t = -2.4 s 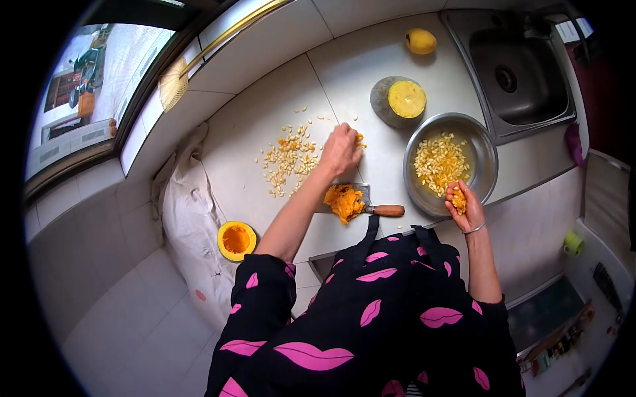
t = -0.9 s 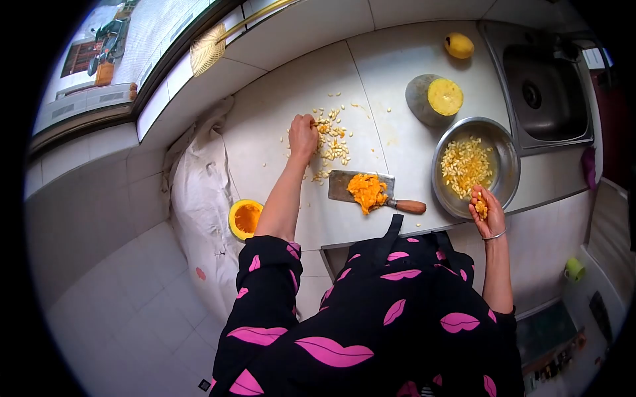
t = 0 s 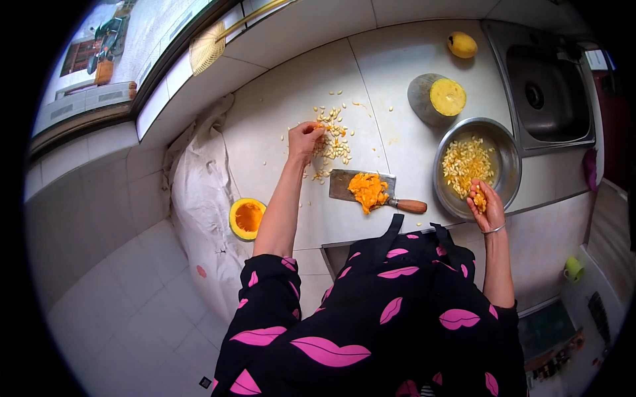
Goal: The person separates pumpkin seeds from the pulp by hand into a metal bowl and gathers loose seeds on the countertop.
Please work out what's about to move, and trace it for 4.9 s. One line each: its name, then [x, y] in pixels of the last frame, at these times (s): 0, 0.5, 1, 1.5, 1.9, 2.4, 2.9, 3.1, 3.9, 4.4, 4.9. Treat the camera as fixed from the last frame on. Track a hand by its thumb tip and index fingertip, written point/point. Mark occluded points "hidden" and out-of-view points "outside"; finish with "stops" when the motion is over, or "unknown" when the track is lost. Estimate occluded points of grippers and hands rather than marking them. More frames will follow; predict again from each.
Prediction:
clump of orange pumpkin pulp with seeds: [479, 199] [479, 203] [482, 208] [483, 208] [486, 204] [483, 198] [481, 195] [476, 193] [485, 199] [497, 192] [494, 193]
small scrap of orange pumpkin pulp: [319, 127] [332, 148] [339, 148] [338, 159] [332, 161] [339, 165] [347, 168] [369, 170] [480, 191] [483, 189] hidden
left hand: [323, 130]/[323, 128] [329, 151]/[331, 142] [333, 149]/[337, 142] [332, 155]/[337, 148] [329, 160]/[334, 153] unknown
right hand: [483, 182]/[475, 180] [484, 184]/[475, 183] [487, 190]/[478, 187] [488, 190]/[480, 189] [488, 181]/[482, 185] [491, 173]/[486, 187] [489, 172]/[483, 184] [481, 173]/[477, 180] [490, 180]/[480, 181] [491, 186]/[488, 186] [489, 195]/[493, 186]

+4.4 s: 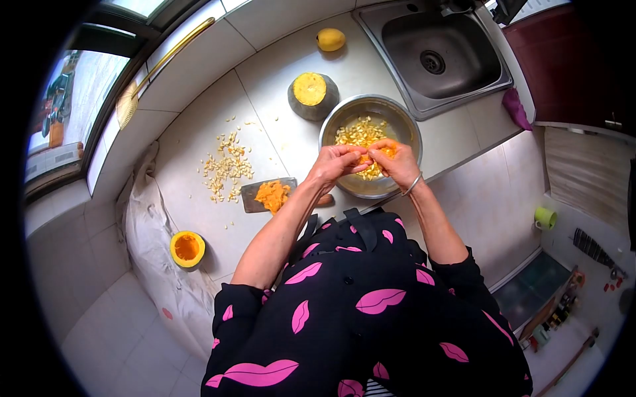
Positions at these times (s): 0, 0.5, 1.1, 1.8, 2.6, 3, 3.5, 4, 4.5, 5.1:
clump of orange pumpkin pulp with seeds: [381, 156] [376, 157] [375, 159] [386, 152] [380, 150] [379, 153] [388, 151] [395, 160] [391, 159] [390, 160]
left hand: [359, 153]/[365, 154] [355, 141]/[369, 148] [363, 160]/[375, 151] [368, 153]/[369, 149] [361, 155]/[362, 151] [361, 154]/[362, 152] [356, 149]/[364, 147] [356, 168]/[362, 159] [362, 156]/[362, 150] [374, 154]/[374, 151]
right hand: [371, 152]/[370, 153] [369, 160]/[370, 150] [370, 164]/[366, 153] [376, 152]/[377, 152] [372, 152]/[371, 153] [369, 156]/[371, 155] [377, 151]/[378, 150] [388, 145]/[385, 143] stops

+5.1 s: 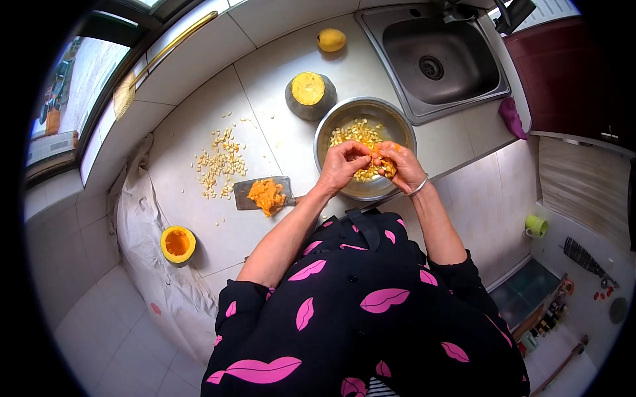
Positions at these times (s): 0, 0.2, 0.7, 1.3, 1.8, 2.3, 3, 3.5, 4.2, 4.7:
clump of orange pumpkin pulp with seeds: [385, 164] [383, 164] [381, 157] [386, 157] [379, 154] [379, 151] [382, 162] [380, 165] [378, 170] [388, 171]
left hand: [368, 157]/[369, 153] [366, 157]/[368, 154] [356, 152]/[365, 152] [366, 163]/[364, 157] [368, 164]/[367, 160] [357, 160]/[357, 146] [349, 153]/[351, 149] [339, 150]/[350, 147] [279, 183]/[285, 177] [350, 155]/[350, 134]
right hand: [382, 150]/[379, 149] [381, 150]/[378, 149] [371, 157]/[373, 152] [392, 137]/[384, 140] [391, 128]/[383, 141] [396, 129]/[372, 136] [388, 139]/[371, 150] [381, 146]/[369, 150] [376, 150]/[367, 155] [386, 150]/[378, 156]

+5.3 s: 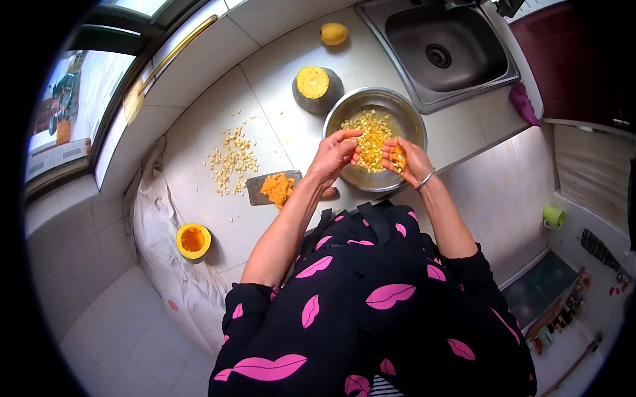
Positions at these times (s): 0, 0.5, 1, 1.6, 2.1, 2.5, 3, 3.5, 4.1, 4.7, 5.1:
clump of orange pumpkin pulp with seeds: [399, 159] [392, 161] [377, 155] [370, 158] [368, 152] stops
left hand: [357, 140]/[361, 134] [295, 170]/[296, 165] [293, 197]/[294, 189] [366, 159]/[365, 150] [362, 151]/[362, 148] [364, 151]/[364, 149] [365, 152]/[365, 148] [360, 149]/[362, 144] [358, 146]/[362, 147] [358, 155]/[364, 150] [362, 142]/[366, 150]
right hand: [399, 137]/[388, 143] [390, 142]/[382, 144] [379, 153]/[372, 142] [373, 148]/[367, 150] [370, 150]/[366, 150] [372, 145]/[368, 149] [369, 142]/[366, 147] [371, 142]/[364, 141] [366, 142]/[362, 145] [364, 152]/[361, 144] [366, 140]/[365, 148]

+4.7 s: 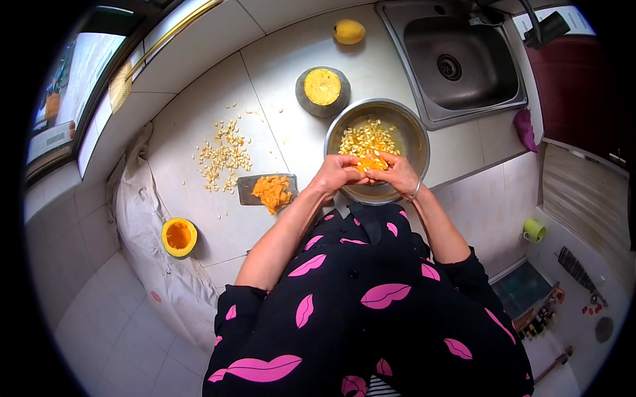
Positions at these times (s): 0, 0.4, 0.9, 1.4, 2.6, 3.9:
left hand: [362, 172]/[368, 167] [368, 160]/[370, 167] [365, 164]/[372, 165] [363, 152]/[368, 162] [367, 165]/[368, 166] [364, 165]/[361, 163]
right hand: [369, 171]/[366, 161] [372, 157]/[369, 164] [376, 156]/[370, 160] [372, 157]/[367, 160] stops

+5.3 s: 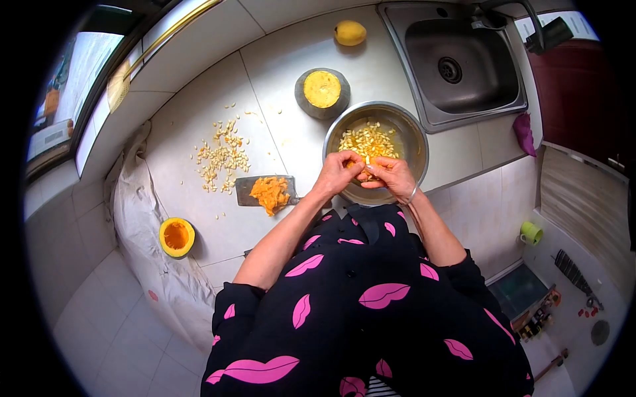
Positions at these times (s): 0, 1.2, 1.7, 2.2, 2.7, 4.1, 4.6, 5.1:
right hand: [371, 163]/[363, 165] [374, 164]/[360, 162] [378, 172]/[366, 164] [372, 166]/[371, 154] [372, 160]/[366, 159] stops

